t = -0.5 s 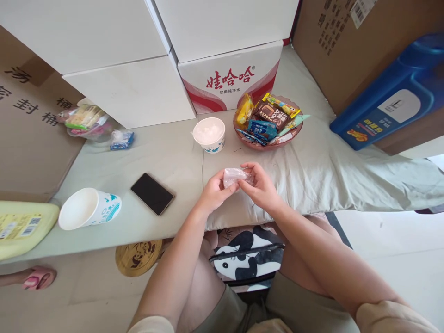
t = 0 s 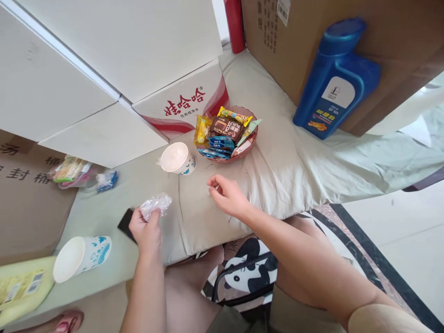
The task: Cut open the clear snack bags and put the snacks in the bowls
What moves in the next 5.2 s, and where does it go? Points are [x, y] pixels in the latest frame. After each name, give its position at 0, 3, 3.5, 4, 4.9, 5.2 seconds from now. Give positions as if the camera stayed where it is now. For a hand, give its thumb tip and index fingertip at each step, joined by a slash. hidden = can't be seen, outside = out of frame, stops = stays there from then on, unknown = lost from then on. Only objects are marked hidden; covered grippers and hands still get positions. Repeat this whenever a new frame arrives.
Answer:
clear plastic bowl: [82, 180] [98, 192] [79, 188] [59, 185] [83, 190] [83, 190]
bunch of blue snack packets: [107, 181] [107, 181] [130, 187] [161, 194] [164, 190] [184, 196]
clear plastic snack wrap: [105, 179] [105, 179] [130, 187] [163, 198] [167, 193] [184, 195]
wrapped pink and white snack bundle: [74, 179] [97, 185] [123, 180] [146, 176] stops
wrapped yellow snack bundle: [69, 169] [88, 175] [114, 188] [136, 199] stops
left hand: [160, 206]/[152, 207] [88, 192]/[90, 191] unknown
right hand: [212, 191]/[209, 189] [197, 235]/[199, 235] [197, 235]/[196, 233] [198, 235]/[198, 234] [203, 231]/[206, 233] [211, 210]/[208, 191]

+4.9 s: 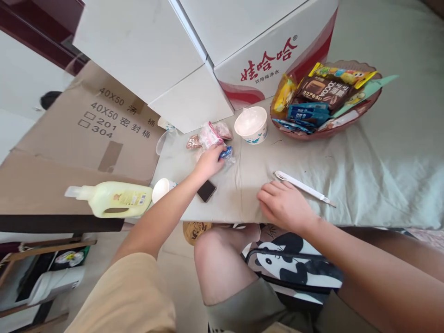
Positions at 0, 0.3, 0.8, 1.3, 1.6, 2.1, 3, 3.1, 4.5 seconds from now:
bunch of blue snack packets: [225, 154] [254, 159] [285, 163] [252, 164] [249, 164] [251, 163] [254, 165] [253, 165] [248, 164]
clear plastic snack wrap: [228, 157] [254, 157] [284, 161] [251, 162] [248, 162] [251, 159] [254, 162] [253, 162] [246, 161]
white utility knife: [303, 188] [303, 188] [303, 188] [287, 182] [283, 180] [290, 164] [266, 170] [267, 169] [261, 169]
left hand: [220, 160]/[226, 153] [248, 161]/[244, 149] [283, 176]/[277, 158] [260, 168]/[247, 147] [256, 167]/[245, 150] [254, 157]/[244, 157] [260, 164]/[248, 161] [258, 164]/[248, 162] [246, 160]/[239, 160]
right hand: [261, 200]/[263, 203] [279, 181]/[278, 160] [295, 169]/[294, 148] [296, 184]/[295, 170] [290, 185]/[288, 176] [294, 158]/[303, 159] [285, 168]/[287, 162] [286, 167]/[289, 165] [291, 164]/[293, 165]

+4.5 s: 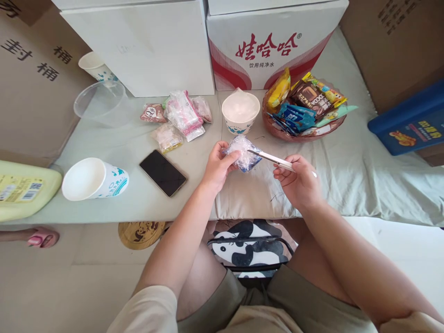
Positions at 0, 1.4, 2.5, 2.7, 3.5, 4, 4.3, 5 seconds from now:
bunch of blue snack packets: [243, 155] [251, 160] [260, 171] [261, 170] [259, 170] [256, 170] stops
clear plastic snack wrap: [242, 152] [251, 157] [260, 169] [262, 165] [266, 164] stops
white utility knife: [283, 163] [269, 173] [267, 166] stops
left hand: [243, 151]/[227, 150] [250, 165]/[235, 157] [251, 174]/[252, 164] [254, 176]/[254, 164] [250, 172]/[253, 169] [228, 155]/[228, 151] [244, 172]/[249, 163] [237, 165]/[239, 166]
right hand: [289, 162]/[287, 164] [263, 176]/[262, 161] [272, 168]/[270, 167] [274, 165]/[273, 164] [275, 166]/[274, 162] [287, 162]/[289, 153] [284, 161]/[287, 155] [280, 166]/[280, 163]

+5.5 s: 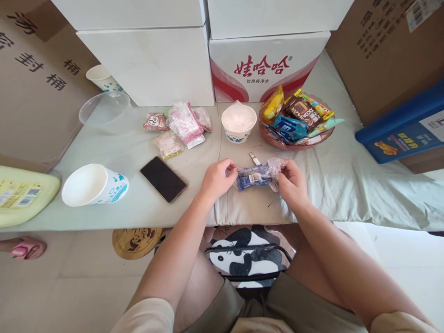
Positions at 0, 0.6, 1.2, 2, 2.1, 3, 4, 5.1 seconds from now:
bunch of blue snack packets: [254, 179] [250, 179] [246, 174] [239, 180] [238, 180] [267, 179] hidden [302, 98]
clear plastic snack wrap: [262, 170] [257, 168] [249, 165] [244, 176] [243, 176] hidden [244, 178] [246, 177]
left hand: [235, 170]/[236, 172] [230, 162]/[227, 166] [217, 154]/[213, 157] [222, 152]/[217, 157] [218, 151]/[212, 157] unknown
right hand: [277, 175]/[274, 171] [294, 168]/[298, 162] [259, 182]/[255, 185] [242, 195]/[233, 183] [244, 195]/[234, 184] [256, 180]/[265, 169] unknown

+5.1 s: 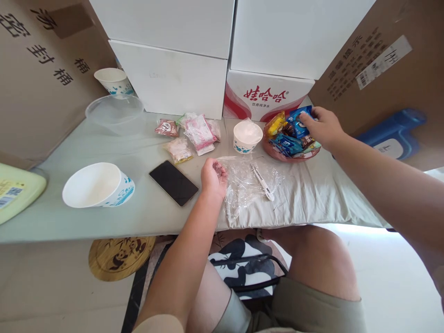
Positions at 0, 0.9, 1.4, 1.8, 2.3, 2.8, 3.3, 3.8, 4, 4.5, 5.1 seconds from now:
bunch of blue snack packets: [300, 121] [295, 137] [295, 131] [295, 131] [295, 131] [310, 129] [336, 121] [321, 93] [321, 84] stops
red bowl of assorted snacks: [292, 137] [292, 137] [292, 137] [292, 137] [292, 136] [313, 133] [340, 126] [325, 99] [325, 91] stops
left hand: [218, 159]/[215, 165] [220, 159]/[217, 165] [218, 158]/[216, 165] [214, 162]/[209, 148] [266, 165]/[263, 159] [286, 151]/[281, 145] [306, 138]/[297, 132] [303, 134]/[295, 133] [299, 137]/[291, 138] [244, 216]/[243, 193] [222, 207]/[225, 202]
right hand: [300, 118]/[301, 118] [290, 131]/[298, 136] [302, 121]/[301, 115] [309, 164]/[310, 160] [303, 151]/[303, 151] [306, 150]/[307, 151] [321, 139]/[322, 143] [301, 112]/[305, 114] [288, 132]/[289, 125] [304, 197]/[298, 184] [276, 181]/[266, 166]

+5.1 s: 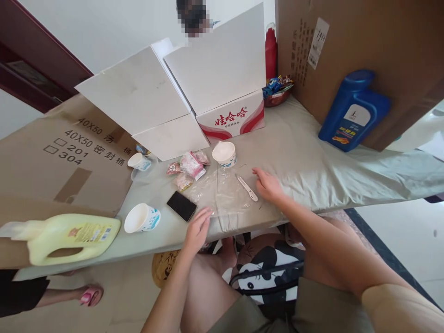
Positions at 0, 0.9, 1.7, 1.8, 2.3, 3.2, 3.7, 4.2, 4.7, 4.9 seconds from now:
clear plastic snack wrap: [225, 194] [237, 182] [240, 185] [240, 184] [244, 181] [242, 182] [243, 181] [247, 187] [239, 191] [237, 195]
left hand: [208, 217]/[215, 212] [205, 191]/[209, 191] [212, 182]/[213, 184] [211, 182]/[212, 184] [214, 185]/[208, 179] [211, 183]/[210, 174] [211, 183]/[210, 175] [218, 188]/[218, 176] [222, 189]/[217, 180] [226, 191]/[221, 182]
right hand: [255, 184]/[245, 173] [256, 178]/[259, 170] [261, 173]/[262, 170] [260, 173]/[262, 167] [264, 168]/[270, 159] [269, 177]/[263, 167] [266, 173]/[263, 166] [272, 188]/[263, 171] [252, 184]/[247, 170] [247, 190]/[240, 182]

